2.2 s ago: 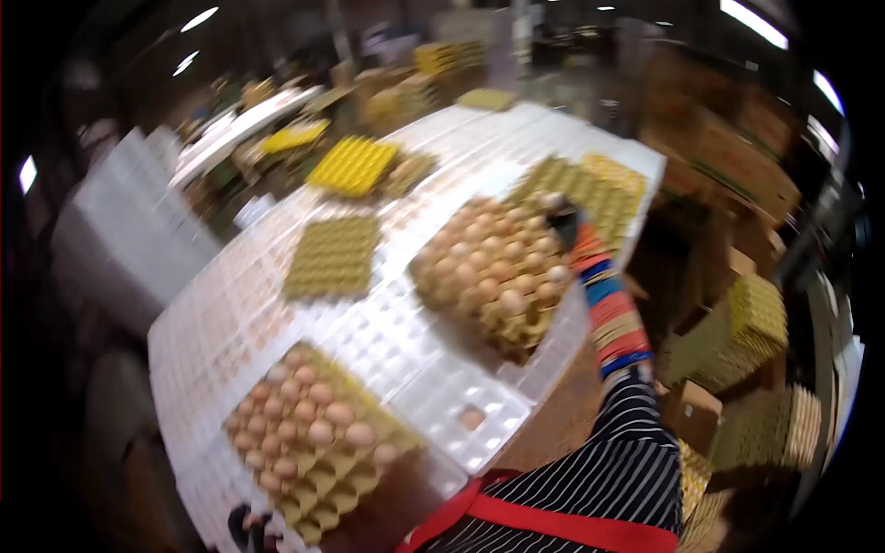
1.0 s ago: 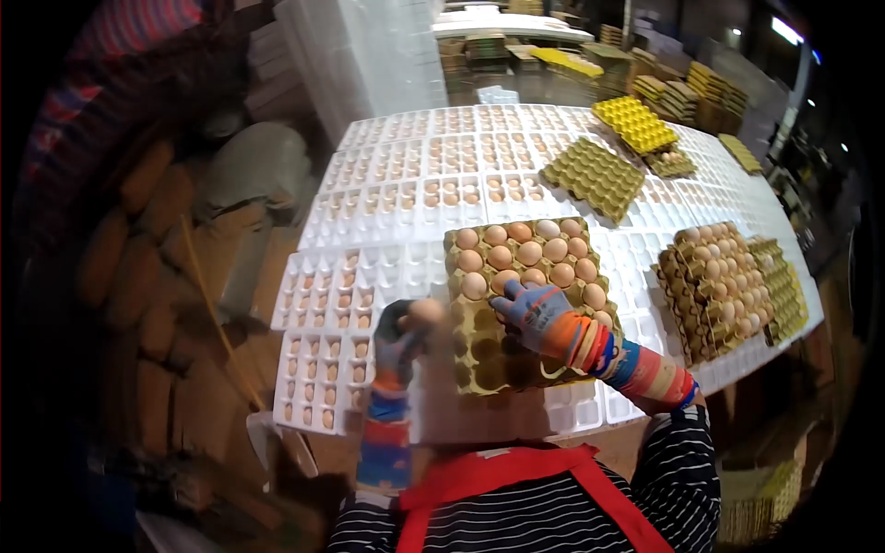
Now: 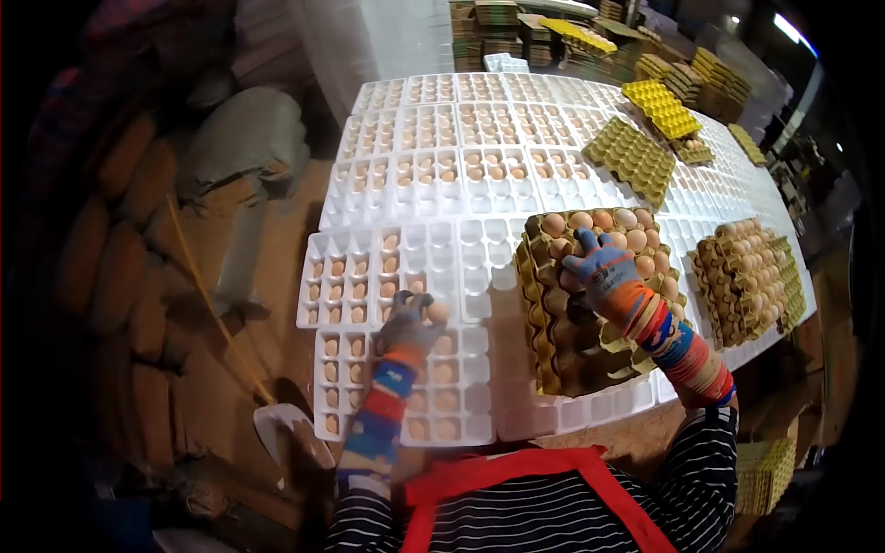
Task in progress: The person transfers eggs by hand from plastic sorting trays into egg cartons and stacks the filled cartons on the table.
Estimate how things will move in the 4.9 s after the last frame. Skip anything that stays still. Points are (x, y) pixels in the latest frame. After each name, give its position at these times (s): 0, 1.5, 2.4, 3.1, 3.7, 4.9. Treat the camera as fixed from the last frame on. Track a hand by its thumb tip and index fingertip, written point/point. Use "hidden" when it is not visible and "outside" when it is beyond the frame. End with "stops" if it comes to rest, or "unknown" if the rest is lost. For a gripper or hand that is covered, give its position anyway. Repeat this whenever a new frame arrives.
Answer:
handful of brown eggs: (577, 270) (607, 275) (630, 243) (628, 242) (453, 231) hidden
handful of brown eggs: hidden (553, 221) (554, 221) (542, 206) (409, 235) hidden
left hand: (442, 320)/(428, 300) (523, 255)/(524, 229) (557, 229)/(549, 205) (559, 219)/(538, 197) (424, 244)/(418, 222) (618, 256)/(620, 226)
right hand: (577, 285)/(572, 269) (605, 298)/(606, 261) (635, 231)/(624, 210) (634, 261)/(634, 240) (446, 232)/(453, 220) (647, 277)/(644, 260)

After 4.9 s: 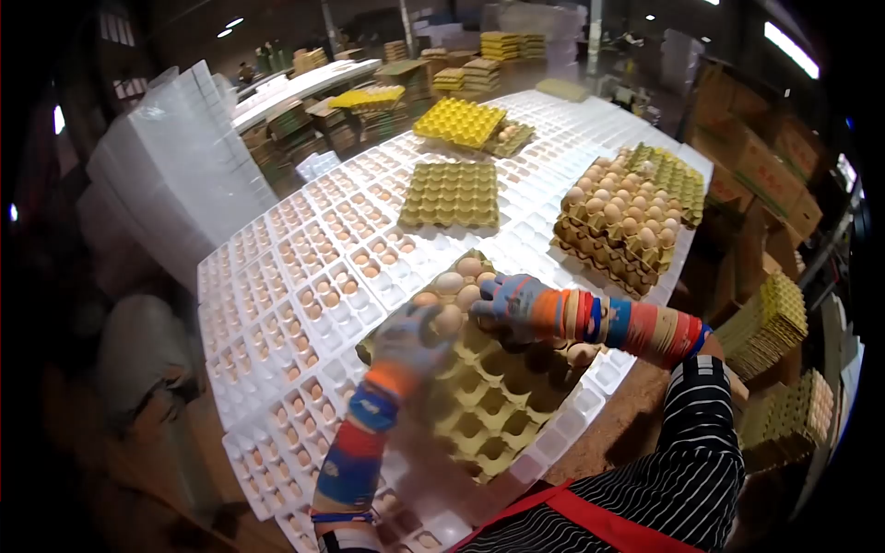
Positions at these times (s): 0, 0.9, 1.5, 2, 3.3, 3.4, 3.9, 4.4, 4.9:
handful of brown eggs: (442, 319) (423, 298) (422, 265) (247, 457) hidden hidden hidden hidden hidden
handful of brown eggs: (478, 293) (478, 271) (475, 268) (337, 355) (242, 392) hidden hidden hidden hidden
handful of brown eggs: hidden hidden hidden hidden hidden hidden (450, 280) (449, 246) (549, 329)
handful of brown eggs: hidden hidden hidden hidden hidden hidden (536, 274) (557, 301) (591, 340)
left hand: (451, 335)/(438, 304) (436, 307)/(418, 286) (458, 283)/(437, 272) (254, 442)/(243, 444) (249, 438)/(228, 430) (248, 438)/(227, 431) (463, 288)/(457, 262) (442, 241)/(444, 236) (569, 335)/(552, 328)
right hand: (497, 330)/(484, 316) (491, 274)/(469, 251) (493, 298)/(499, 282) (332, 364)/(348, 346) (238, 403)/(237, 389) (285, 372)/(286, 348) (532, 271)/(526, 267) (560, 290)/(543, 286) (577, 364)/(588, 350)

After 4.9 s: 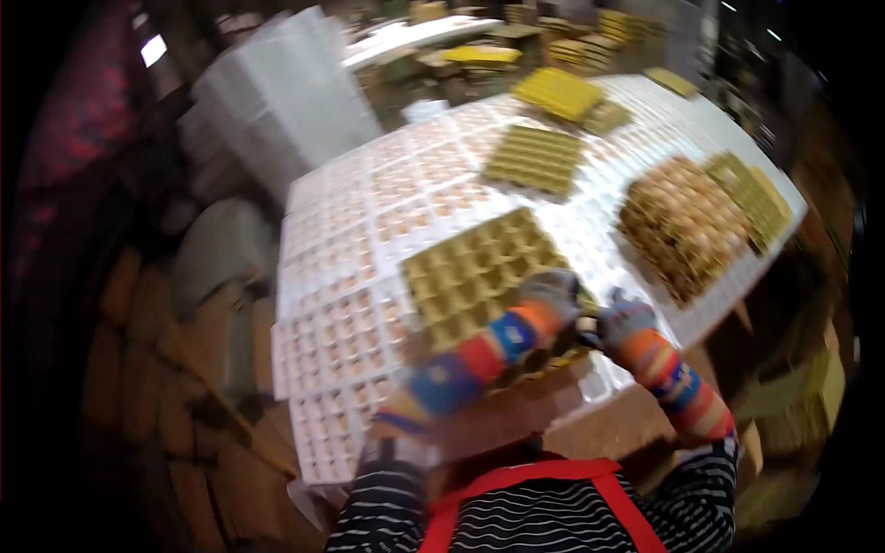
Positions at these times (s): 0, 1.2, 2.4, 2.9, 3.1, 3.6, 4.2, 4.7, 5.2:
olive cardboard egg tray: (491, 290) (491, 290) (523, 312) (425, 305) (319, 382) (326, 414) (312, 415) stops
handful of brown eggs: (564, 293) (279, 294) hidden hidden hidden hidden hidden hidden hidden
handful of brown eggs: (606, 321) (299, 277) hidden hidden hidden hidden hidden hidden hidden
handful of brown eggs: hidden hidden hidden hidden (460, 379) (460, 379) (424, 378) (438, 354) (430, 327)
handful of brown eggs: hidden hidden hidden hidden (475, 372) (473, 371) (470, 340) (504, 305) (454, 301)
left hand: (580, 306)/(569, 294) (281, 286)/(278, 281) (391, 329)/(389, 306) (368, 391)/(358, 368) (268, 434)/(258, 410) (295, 405)/(273, 391) (429, 386)/(422, 365) (444, 359)/(434, 338) (443, 337)/(429, 318)
right hand: (584, 339)/(602, 331) (298, 291)/(300, 279) (574, 265)/(595, 262) (519, 296)/(505, 271) (518, 273)/(510, 254) (486, 392)/(470, 363) (475, 365)/(470, 347) (495, 308)/(476, 292) (463, 319)/(460, 308)

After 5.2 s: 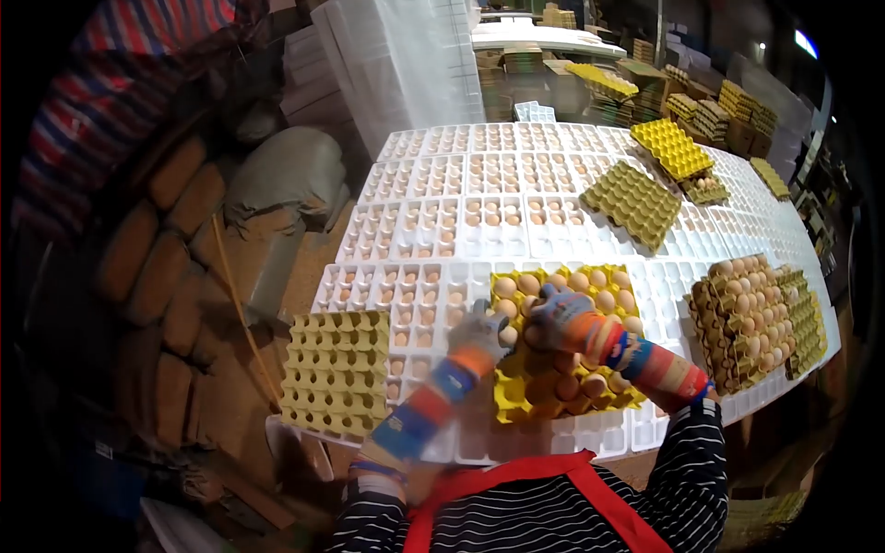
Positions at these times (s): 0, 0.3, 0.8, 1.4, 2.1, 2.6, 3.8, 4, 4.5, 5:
olive cardboard egg tray: (631, 205) (631, 205) (631, 205) (631, 205) (631, 205) (628, 186) (331, 367) stops
handful of brown eggs: (498, 329) (393, 272) (405, 232) (466, 228) hidden hidden hidden hidden hidden hidden
handful of brown eggs: (538, 315) (507, 263) (472, 235) (498, 211) hidden hidden hidden hidden hidden hidden
handful of brown eggs: hidden hidden hidden hidden hidden hidden hidden hidden (571, 378) (601, 378)
left hand: (510, 345)/(503, 321) (409, 270)/(396, 263) (414, 239)/(412, 225) (468, 228)/(470, 216) (494, 272)/(499, 260) (398, 381)/(395, 370) (314, 420)/(305, 413) (296, 422)/(272, 423) (498, 331)/(499, 292) (504, 316)/(506, 296)
right hand: (540, 335)/(539, 323) (509, 273)/(514, 254) (470, 244)/(472, 238) (493, 214)/(493, 208) (641, 267)/(654, 255) (636, 205)/(644, 198) (355, 444)/(354, 435) (369, 456)/(357, 435) (563, 400)/(561, 380) (592, 396)/(596, 380)

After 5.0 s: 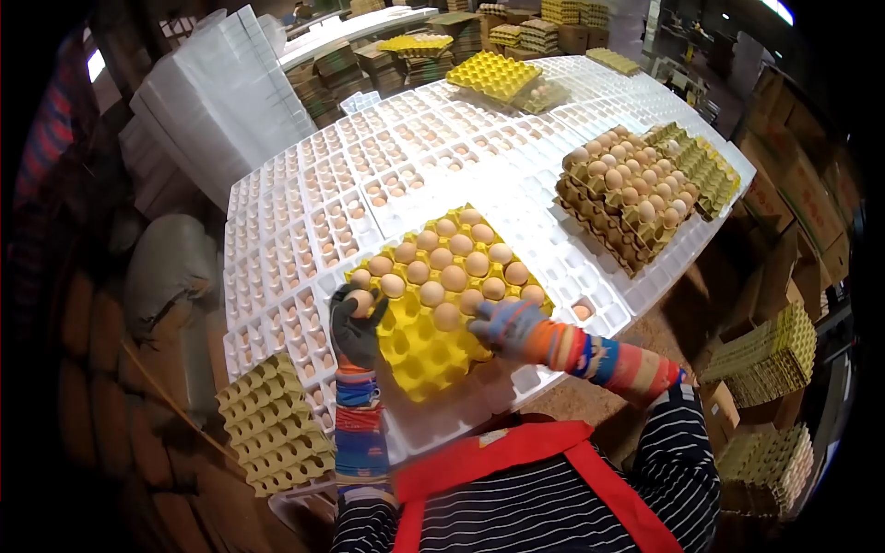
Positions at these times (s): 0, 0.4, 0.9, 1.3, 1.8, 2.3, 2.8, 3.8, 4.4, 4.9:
handful of brown eggs: (359, 301) (440, 313) (428, 286) (356, 226) (368, 218) hidden hidden hidden hidden hidden
handful of brown eggs: (484, 318) (490, 276) (474, 243) (417, 200) (387, 194) hidden hidden hidden hidden hidden
handful of brown eggs: hidden hidden hidden hidden (372, 283) (372, 283) (368, 267) (382, 274) (343, 229) (429, 209)
handful of brown eggs: hidden hidden hidden hidden hidden hidden (459, 218) (433, 251) (405, 236) (463, 186)
left hand: (361, 308)/(355, 289) (450, 320)/(437, 299) (438, 295)/(424, 271) (364, 232)/(348, 220) (376, 209)/(375, 209) (368, 216)/(366, 202) (369, 246)/(362, 237) (386, 279)/(371, 257) (349, 223)/(335, 214) (431, 204)/(425, 193)
right hand: (486, 338)/(480, 322) (495, 301)/(472, 278) (479, 257)/(467, 230) (419, 208)/(418, 197) (382, 196)/(377, 192) (421, 220)/(409, 215) (443, 212)/(438, 218) (435, 260)/(425, 250) (397, 242)/(399, 235) (464, 192)/(463, 183)

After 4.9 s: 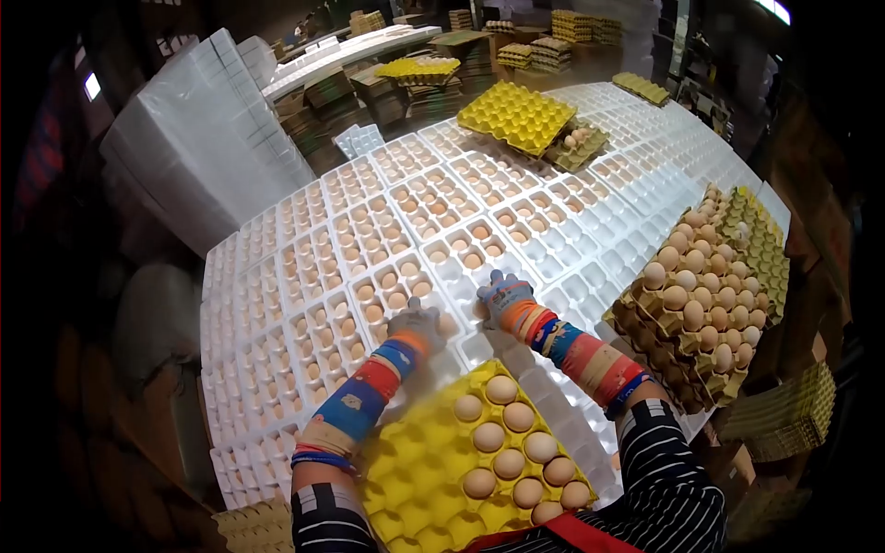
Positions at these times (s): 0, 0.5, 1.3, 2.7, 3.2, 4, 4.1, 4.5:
handful of brown eggs: (440, 324) (433, 262) hidden hidden hidden hidden hidden hidden
handful of brown eggs: (487, 304) (472, 261) hidden hidden hidden hidden hidden hidden
handful of brown eggs: hidden hidden (444, 420) (350, 477) (340, 472) (410, 509) (412, 506) (434, 525)
handful of brown eggs: hidden hidden (500, 396) (518, 409) (498, 432) (563, 445) (527, 445) (594, 376)
left hand: (444, 332)/(435, 311) (437, 254)/(436, 252) (454, 429)/(454, 384) (367, 494)/(346, 468) (350, 485)/(334, 458) (374, 497)/(410, 489) (371, 495)/(411, 483) (426, 529)/(438, 498)
right hand: (489, 314)/(487, 298) (467, 265)/(460, 254) (500, 403)/(487, 383) (508, 412)/(502, 391) (488, 447)/(481, 426) (549, 454)/(527, 413) (537, 467)/(511, 443) (591, 405)/(593, 374)

